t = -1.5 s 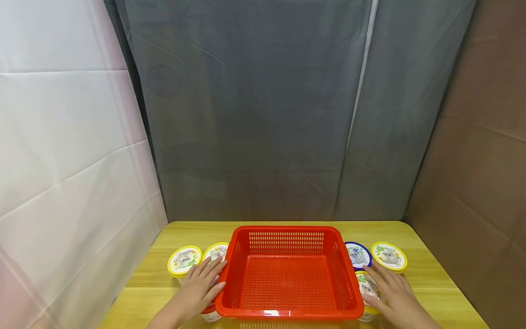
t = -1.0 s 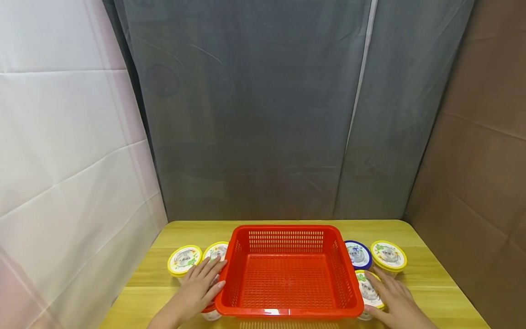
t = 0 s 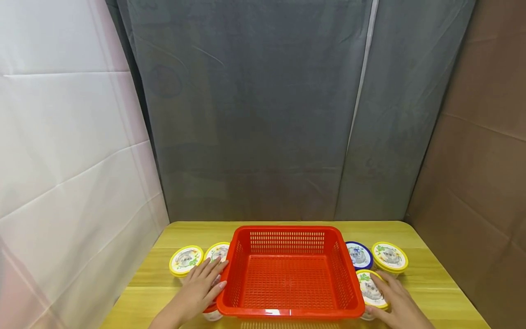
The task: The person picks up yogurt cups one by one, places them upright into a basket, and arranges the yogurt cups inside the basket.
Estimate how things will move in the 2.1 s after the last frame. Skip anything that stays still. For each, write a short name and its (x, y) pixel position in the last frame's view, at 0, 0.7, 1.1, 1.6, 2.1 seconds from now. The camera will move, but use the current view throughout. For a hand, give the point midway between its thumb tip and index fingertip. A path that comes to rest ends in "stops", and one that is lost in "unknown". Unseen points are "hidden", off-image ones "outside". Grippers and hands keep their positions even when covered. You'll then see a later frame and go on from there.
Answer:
yellow-lidded yogurt cup: (370, 292) (379, 291) (381, 281) (377, 263) (340, 256)
right hand: (353, 288) (364, 285) (365, 274) (361, 258) (326, 251)

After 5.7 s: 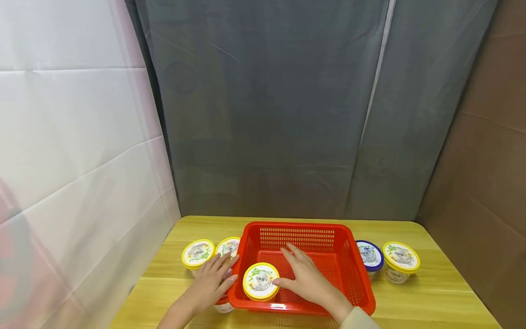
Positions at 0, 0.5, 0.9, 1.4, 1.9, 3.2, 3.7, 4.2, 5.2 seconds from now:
yellow-lidded yogurt cup: (400, 262) (400, 262) (400, 262) (400, 262) (400, 262) (399, 261) (402, 255) (404, 245) (379, 230)
right hand: (266, 262) (299, 246) (336, 236) (372, 237) (384, 246) (385, 253) (388, 246) (391, 236) (367, 223)

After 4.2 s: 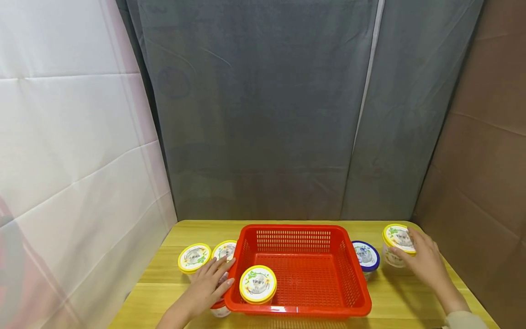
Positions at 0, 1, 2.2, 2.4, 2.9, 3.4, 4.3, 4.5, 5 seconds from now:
yellow-lidded yogurt cup: (399, 245) (373, 231) (312, 245) (309, 251) (303, 264) (300, 273) (297, 281) stops
right hand: (386, 236) (362, 223) (300, 240) (296, 246) (289, 260) (286, 268) (282, 277) stops

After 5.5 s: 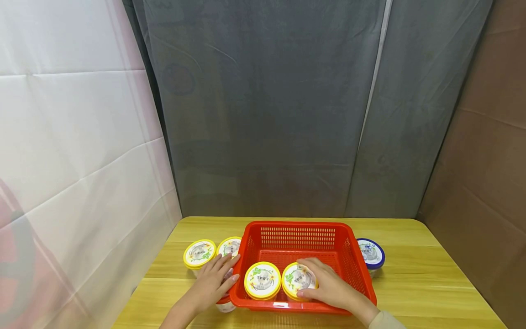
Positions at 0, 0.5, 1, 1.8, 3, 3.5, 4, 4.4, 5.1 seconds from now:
right hand: (284, 275) (283, 275) (287, 271) (314, 251) (355, 236) (356, 241) (356, 249) stops

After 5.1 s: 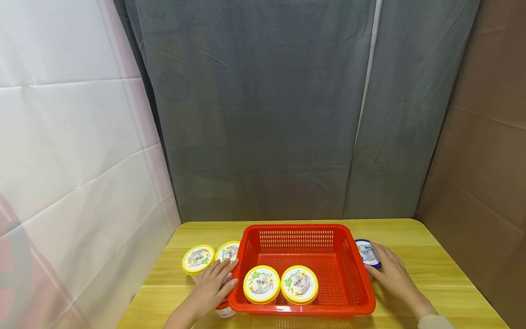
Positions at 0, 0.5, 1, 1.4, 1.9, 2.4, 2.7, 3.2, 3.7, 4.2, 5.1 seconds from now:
blue-lidded yogurt cup: (367, 257) (370, 258) (376, 257) (377, 256) (377, 248) (376, 239) (374, 234) (362, 231) (348, 236) (340, 252) (337, 273)
right hand: (354, 252) (357, 252) (365, 250) (367, 249) (367, 242) (367, 232) (365, 227) (354, 225) (340, 231) (330, 246) (326, 266)

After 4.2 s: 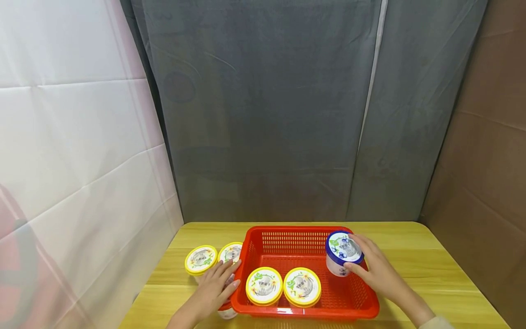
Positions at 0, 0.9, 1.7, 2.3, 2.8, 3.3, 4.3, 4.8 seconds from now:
blue-lidded yogurt cup: (343, 254) (340, 276) (340, 282) (339, 285) stops
right hand: (333, 248) (329, 268) (326, 278) stops

